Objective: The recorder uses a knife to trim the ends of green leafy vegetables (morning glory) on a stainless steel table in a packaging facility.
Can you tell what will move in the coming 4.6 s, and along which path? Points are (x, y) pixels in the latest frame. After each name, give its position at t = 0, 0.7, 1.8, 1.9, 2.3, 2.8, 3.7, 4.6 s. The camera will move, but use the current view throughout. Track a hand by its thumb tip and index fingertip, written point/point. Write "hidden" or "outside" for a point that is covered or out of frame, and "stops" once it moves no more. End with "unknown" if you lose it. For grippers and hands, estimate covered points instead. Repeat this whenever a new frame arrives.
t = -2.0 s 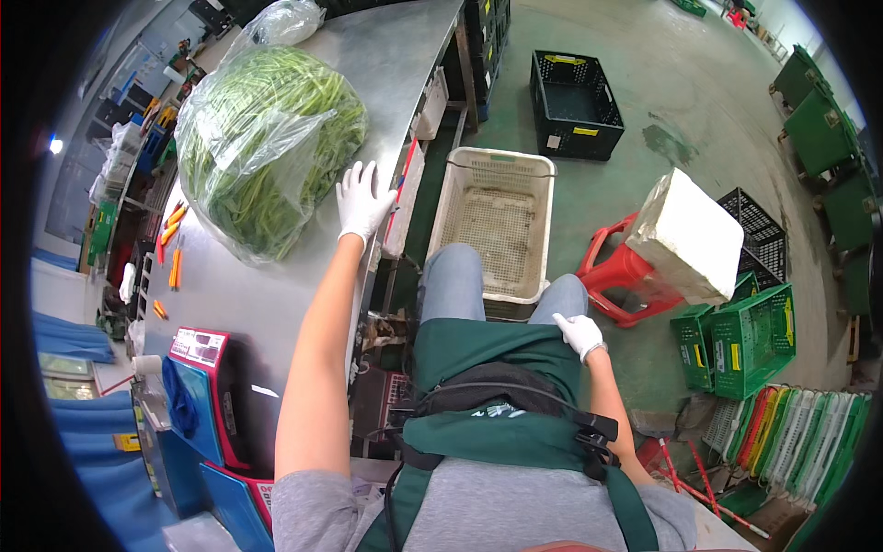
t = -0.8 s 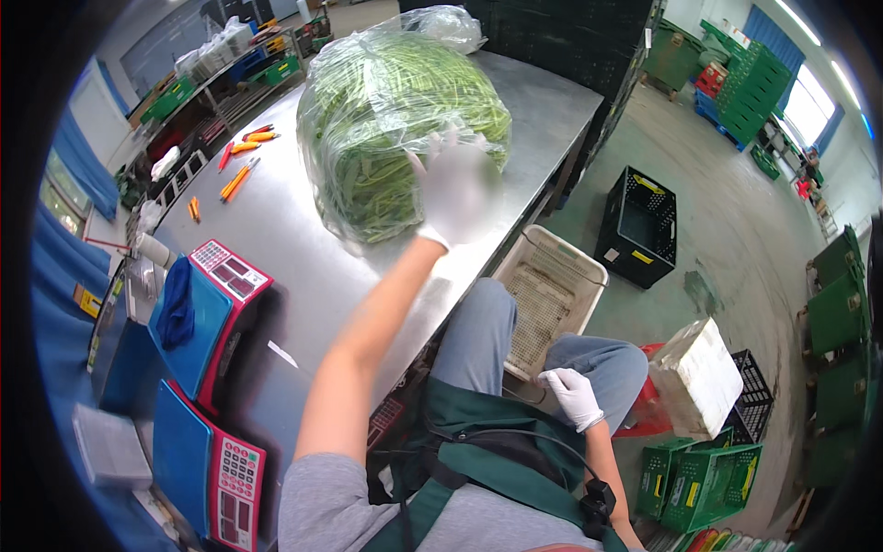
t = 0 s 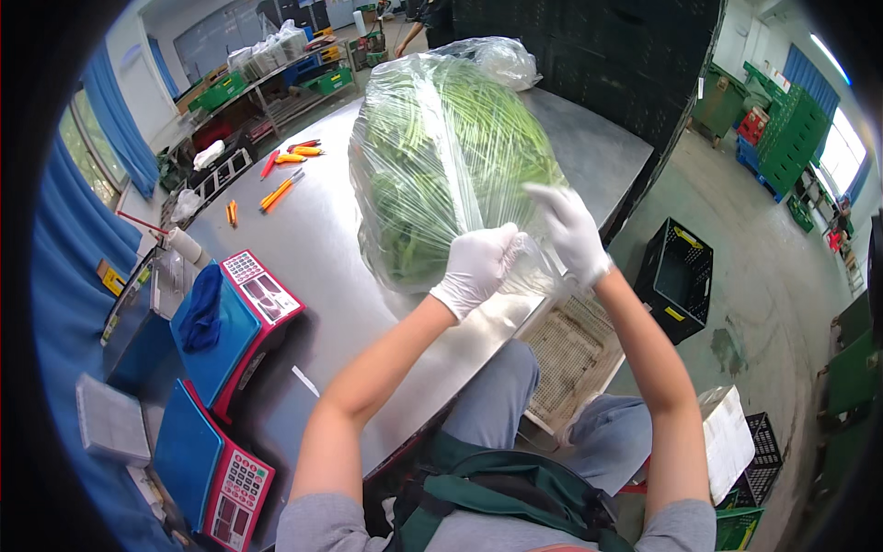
large clear plastic bag of greens: (453, 172) (446, 167) (469, 180) (466, 183) (461, 192) (457, 192) (461, 198) (453, 195)
left hand: (526, 242)/(510, 246) (515, 241)/(500, 249) (401, 221)/(377, 222) (400, 226)/(377, 228) (418, 262)/(398, 260) (391, 204)/(373, 210) (418, 135)/(400, 143) (305, 287)/(300, 294)
right hand: (546, 208)/(533, 193) (482, 157)/(492, 159) (593, 322)/(600, 328) (578, 356)/(571, 355) (498, 458)/(502, 456) (563, 303)/(561, 306) (567, 121)/(571, 127) (598, 223)/(603, 232)

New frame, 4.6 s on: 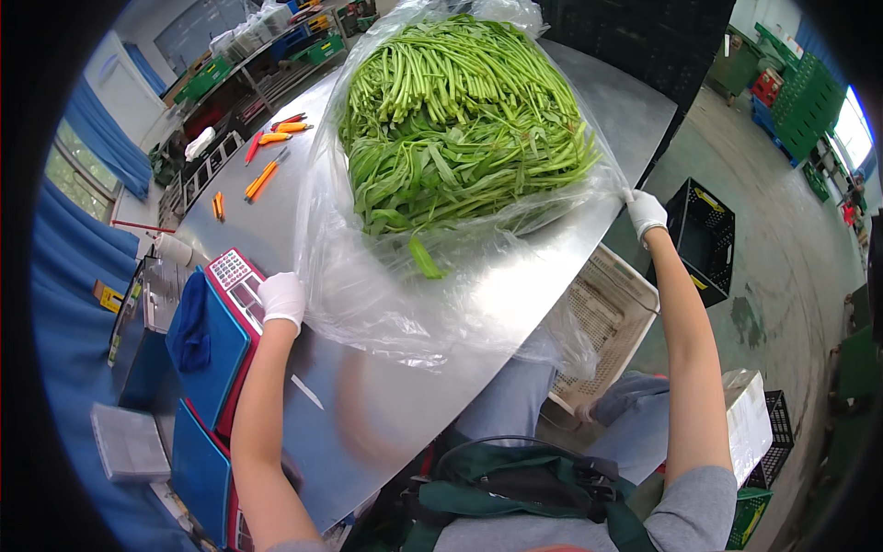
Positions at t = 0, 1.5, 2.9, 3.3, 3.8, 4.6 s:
large clear plastic bag of greens: (455, 166) (512, 194) stops
bunch of morning glory: (462, 172) (462, 172) (462, 172) (462, 172) (481, 172) (478, 183)
left hand: (296, 284)/(293, 291) (503, 303)/(491, 277) (683, 400)/(683, 381) (513, 205)/(489, 122) (493, 191)/(481, 114) (487, 204)/(489, 148)
right hand: (624, 190)/(627, 199) (615, 365)/(616, 372) (613, 378)/(612, 380) (594, 378)/(598, 380) (586, 380)/(590, 382) (582, 383)/(586, 384)

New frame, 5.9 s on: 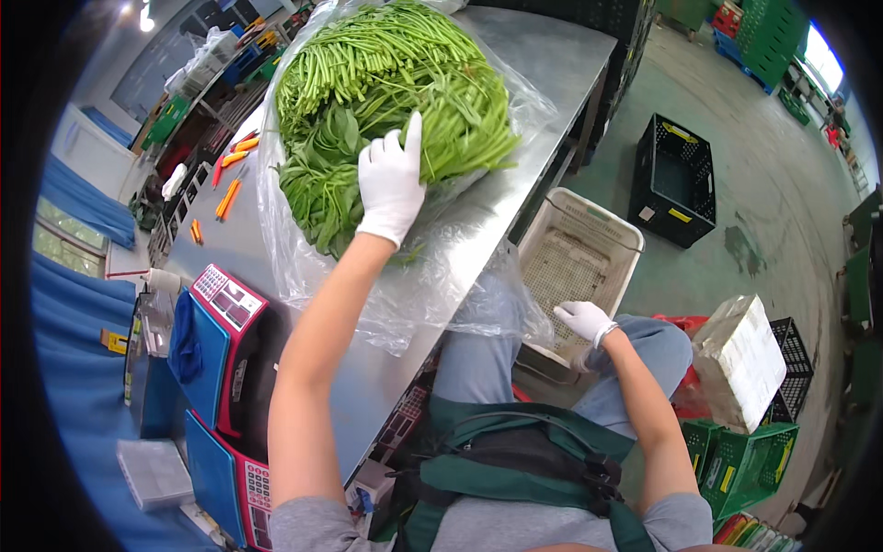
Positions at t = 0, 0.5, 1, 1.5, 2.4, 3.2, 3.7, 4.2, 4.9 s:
bunch of morning glory: (403, 159) (417, 142) (394, 170) (394, 170) (394, 170) (394, 170) (394, 170) (394, 170) (414, 161)
curved knife with wooden handle: hidden hidden hidden outside (230, 543) (224, 518) (437, 401) (519, 331) (501, 190)
left hand: (416, 173)/(417, 111) (441, 166)/(409, 100) (403, 204)/(385, 162) (366, 429)/(358, 416) (239, 543)/outside (262, 527)/(275, 526) (326, 408)/(328, 412) (449, 241)/(402, 174) (460, 138)/(403, 109)
right hand: (555, 313)/(559, 315) (472, 141)/(447, 136) (459, 170)/(446, 181) (437, 243)/(419, 255) (478, 246)/(483, 253) (419, 389)/(410, 374) (459, 360)/(442, 365) (520, 333)/(502, 333) (485, 178)/(477, 188)

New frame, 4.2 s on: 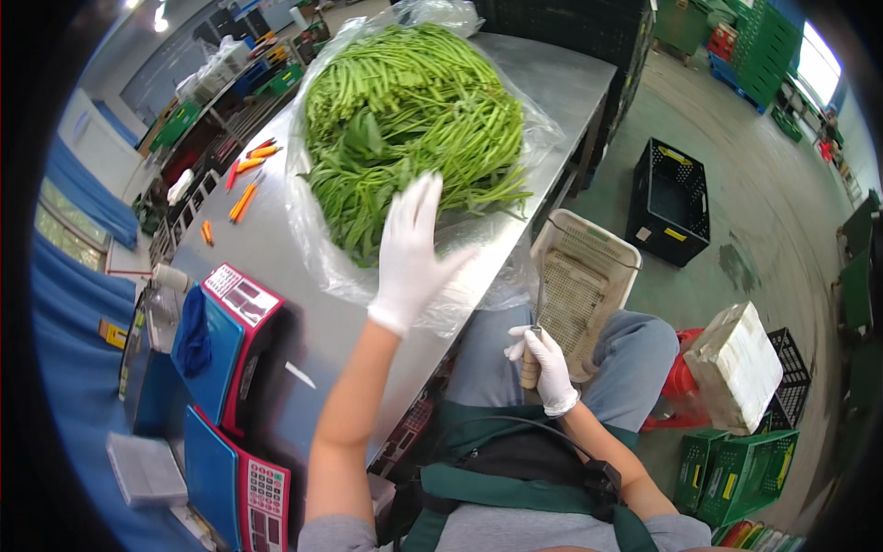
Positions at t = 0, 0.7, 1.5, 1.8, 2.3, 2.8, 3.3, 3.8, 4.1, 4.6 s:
bunch of morning glory: (421, 177) (433, 177) (434, 172) (440, 207) (461, 231) (449, 246) (449, 248) (453, 262) (450, 264) (460, 285)
curved knife with wooden handle: (537, 320) (516, 200) (522, 176) (533, 203) (540, 222) (550, 234) (535, 213) (546, 251) (557, 282) (577, 266)
left hand: (471, 244)/(433, 180) (478, 156)/(426, 128) (475, 173)/(435, 136) (478, 237)/(449, 185) (489, 209)/(451, 172) (481, 249)/(474, 177) (471, 213)/(479, 227) (474, 229)/(479, 240) (471, 235)/(475, 245) (500, 286)/(503, 262)
right hand: (531, 334)/(514, 336) (498, 194)/(490, 203) (512, 164)/(493, 163) (527, 197)/(508, 183) (533, 223)/(511, 206) (530, 238)/(513, 229) (520, 218)/(499, 221) (506, 269)/(506, 276) (543, 293)/(511, 278) (525, 266)/(524, 255)

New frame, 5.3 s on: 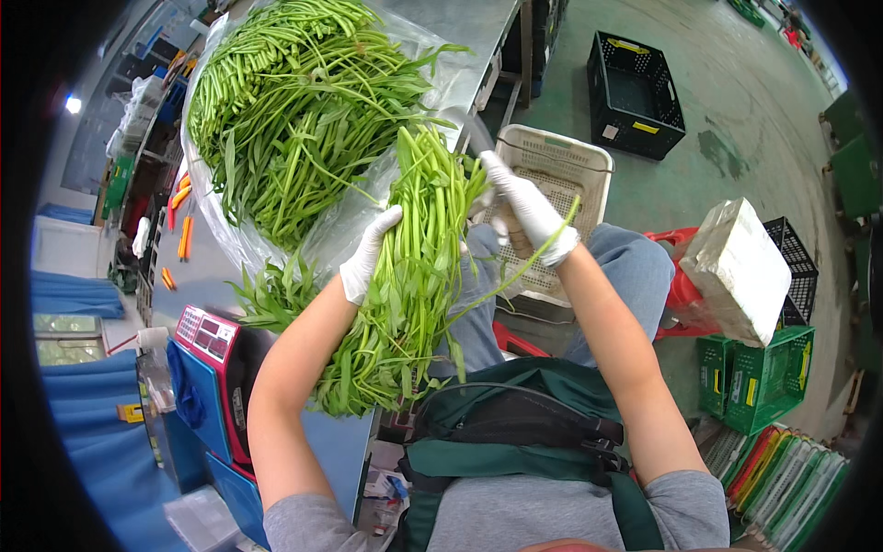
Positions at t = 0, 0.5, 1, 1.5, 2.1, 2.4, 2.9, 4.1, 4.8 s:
bunch of morning glory: (414, 269) (410, 269) (417, 269) (415, 272) (428, 293) (437, 337) (477, 400) (532, 376) (535, 355)
curved knife with wooden handle: (488, 163) (555, 284) (593, 292) (506, 228) (545, 255) (568, 309) (601, 399) (633, 359) (595, 324)
left hand: (395, 204)/(445, 210) (402, 208)/(442, 209) (394, 204)/(440, 214) (394, 217)/(427, 216) (425, 246)/(463, 238) (433, 291)/(472, 261) (479, 374)/(507, 360) (562, 382)/(568, 343) (560, 373)/(559, 331)
right hand: (488, 164)/(478, 202) (539, 294)/(530, 300) (576, 293)/(538, 281) (478, 219)/(471, 232) (520, 247)/(502, 242) (551, 315)/(541, 299) (578, 407)/(571, 402) (627, 371)/(635, 358) (621, 337)/(623, 322)

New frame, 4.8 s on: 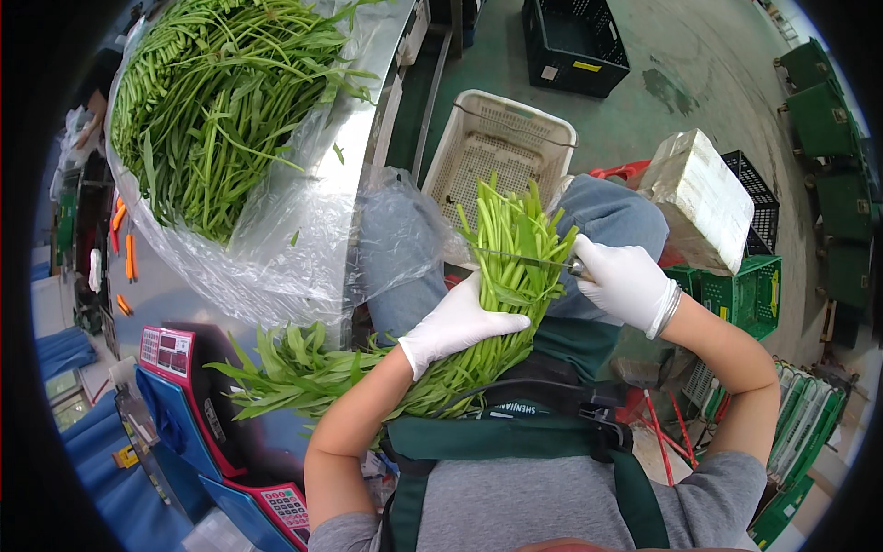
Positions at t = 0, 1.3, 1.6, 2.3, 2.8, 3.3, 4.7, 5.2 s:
bunch of morning glory: (494, 306) (468, 280) (466, 283) (459, 287) (476, 286) (468, 296) (485, 312) (502, 312)
curved knife with wooden handle: (555, 265) (554, 248) (536, 230) (576, 230) (529, 248) (507, 229) (552, 201) (559, 184)
left hand: (525, 322)/(517, 277) (486, 266)/(483, 244) (484, 262)/(482, 242) (444, 258)/(475, 259) (479, 276)/(497, 272) (460, 265)/(484, 260) (483, 294)/(510, 269) (503, 283)/(527, 279)
right hand: (584, 276)/(585, 259) (542, 252)/(530, 248) (507, 246)/(510, 246) (560, 238)/(561, 224) (538, 252)/(548, 243) (523, 245)/(528, 232) (543, 223)/(544, 225) (552, 198)/(563, 204)

